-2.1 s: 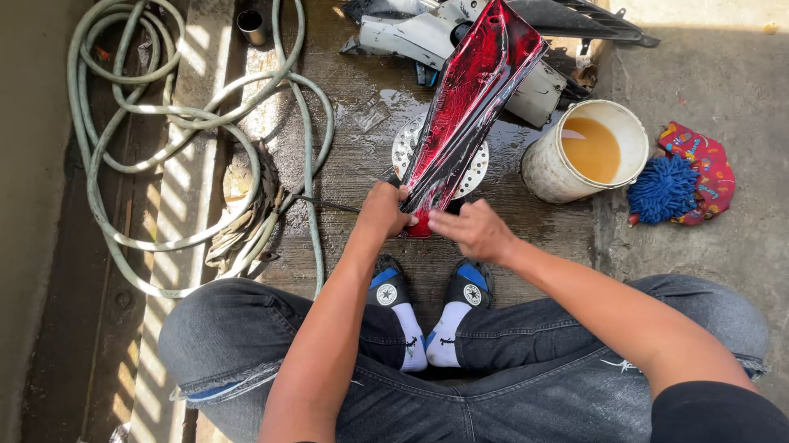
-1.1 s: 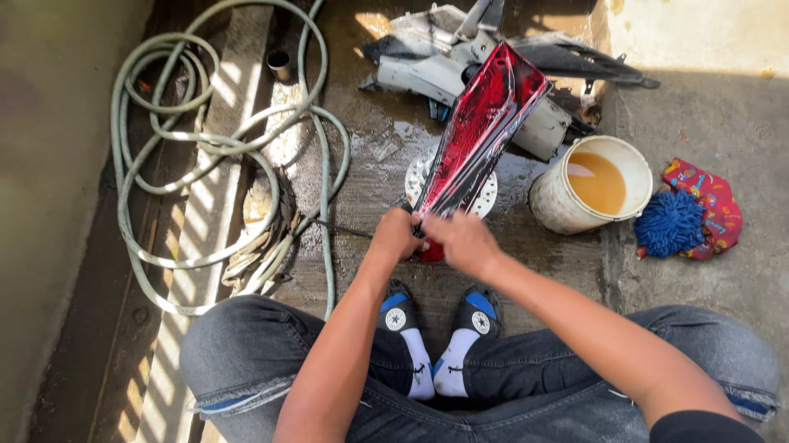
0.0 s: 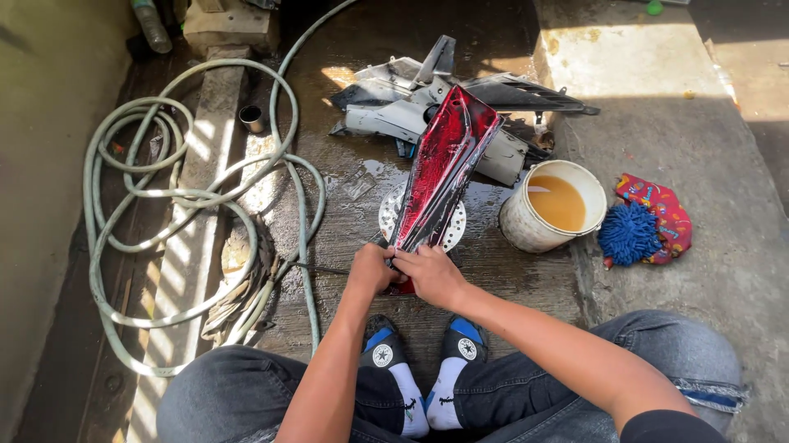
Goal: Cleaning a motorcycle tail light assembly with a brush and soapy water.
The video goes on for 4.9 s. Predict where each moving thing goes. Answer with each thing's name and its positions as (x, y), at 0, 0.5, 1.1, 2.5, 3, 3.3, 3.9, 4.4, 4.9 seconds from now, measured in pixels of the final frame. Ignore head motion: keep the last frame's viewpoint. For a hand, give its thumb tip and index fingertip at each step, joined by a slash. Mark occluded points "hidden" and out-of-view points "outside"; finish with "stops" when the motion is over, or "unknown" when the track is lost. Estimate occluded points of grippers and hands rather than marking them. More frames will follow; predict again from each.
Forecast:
right hand: (416, 270)/(393, 262) (425, 241)/(408, 241) (413, 254)/(389, 257) (419, 250)/(398, 251) (432, 231)/(414, 229) (439, 229)/(423, 224) (432, 256)/(413, 256) (452, 223)/(435, 218) (437, 263)/(418, 266)

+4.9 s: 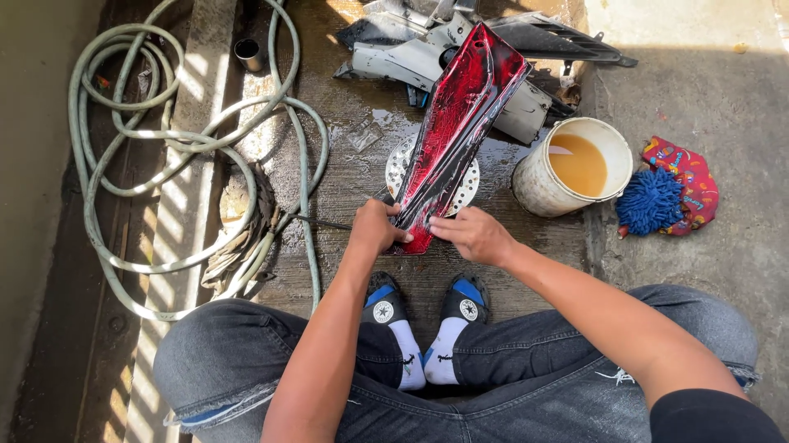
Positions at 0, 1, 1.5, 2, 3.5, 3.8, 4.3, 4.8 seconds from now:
left hand: (411, 236)/(398, 209) (410, 235)/(397, 208) (412, 237)/(398, 211) (415, 235)/(401, 207) (389, 218)/(379, 209) (399, 225)/(389, 213) stops
right hand: (451, 228)/(430, 231) (435, 225)/(413, 222) (447, 198)/(427, 193) (514, 169)/(492, 158) (434, 213)/(412, 207) (442, 209)/(420, 207) (434, 212)/(408, 215) (441, 207)/(415, 210)

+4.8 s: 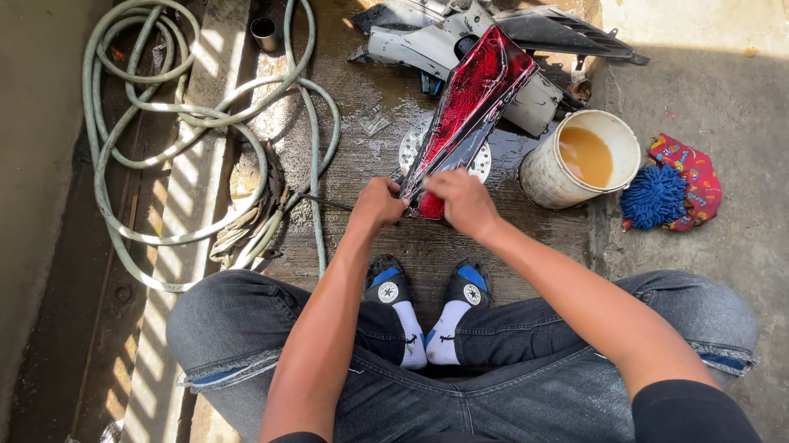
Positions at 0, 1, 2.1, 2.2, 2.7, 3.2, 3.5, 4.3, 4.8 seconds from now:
right hand: (450, 186)/(423, 188) (450, 181)/(429, 178) (439, 219)/(420, 216) (445, 207)/(426, 206) (454, 203)/(435, 203) (445, 209)/(428, 209) (437, 218)/(424, 220) (469, 190)/(449, 184) (437, 212)/(416, 210)

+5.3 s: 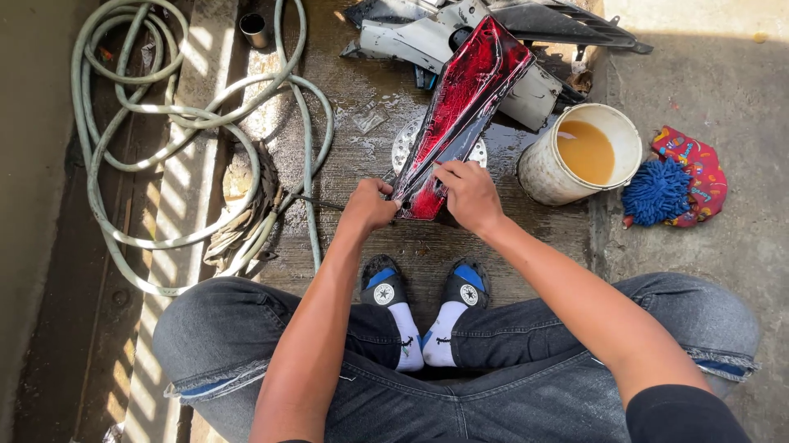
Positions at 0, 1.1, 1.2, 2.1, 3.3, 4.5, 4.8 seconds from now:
left hand: (399, 203)/(389, 195) (398, 203)/(389, 195) (399, 203)/(390, 195) (396, 203)/(388, 195) (398, 208)/(389, 199) (396, 167)/(389, 156) (389, 167)/(382, 156)
right hand: (453, 182)/(434, 174) (442, 212)/(417, 215) (442, 212)/(418, 214) (452, 212)/(433, 211) (456, 183)/(436, 186) (584, 121)/(580, 125) (570, 157)/(579, 158)

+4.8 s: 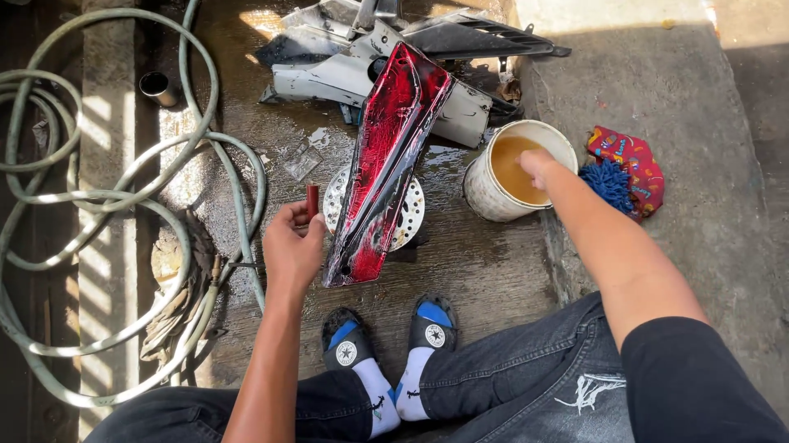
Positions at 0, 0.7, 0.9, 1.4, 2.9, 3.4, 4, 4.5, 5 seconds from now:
red and black tail light assembly: (390, 153) (390, 153) (390, 153) (390, 153) (388, 138) stops
small reddish-brown scrubbing tool: (312, 202) (305, 206) (316, 216) (374, 235) hidden hidden hidden hidden hidden
left hand: (319, 220)/(311, 208) (315, 221)/(307, 214) (321, 223)/(314, 216) (383, 236)/(372, 227) (339, 252)/(332, 237) stops
right hand: (516, 158)/(525, 156) (376, 195)/(370, 208) (365, 223)/(352, 211) (367, 256)/(369, 222) (385, 218)/(361, 212) (375, 253)/(344, 260) (389, 248)/(356, 254) (389, 240)/(365, 240) (373, 254)/(341, 261)

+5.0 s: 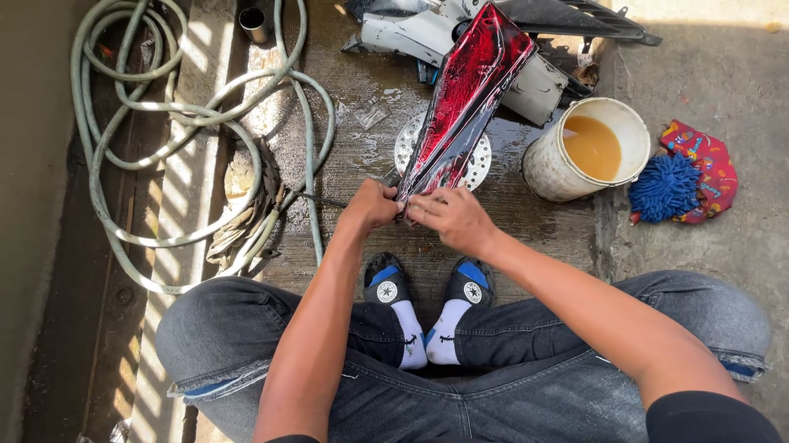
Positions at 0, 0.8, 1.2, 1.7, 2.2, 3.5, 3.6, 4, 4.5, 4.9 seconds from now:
red and black tail light assembly: (465, 102) (467, 106) (464, 105) (466, 105) (466, 105) (468, 115) (467, 118) (467, 116) stops
right hand: (438, 207)/(407, 208) (455, 182)/(426, 184) (461, 210)/(423, 203) (478, 193)/(455, 178) (462, 216)/(432, 208) (439, 206)/(409, 202) (453, 188)/(425, 188) (449, 194)/(421, 190) (460, 178)/(432, 177) (452, 188)/(423, 191)

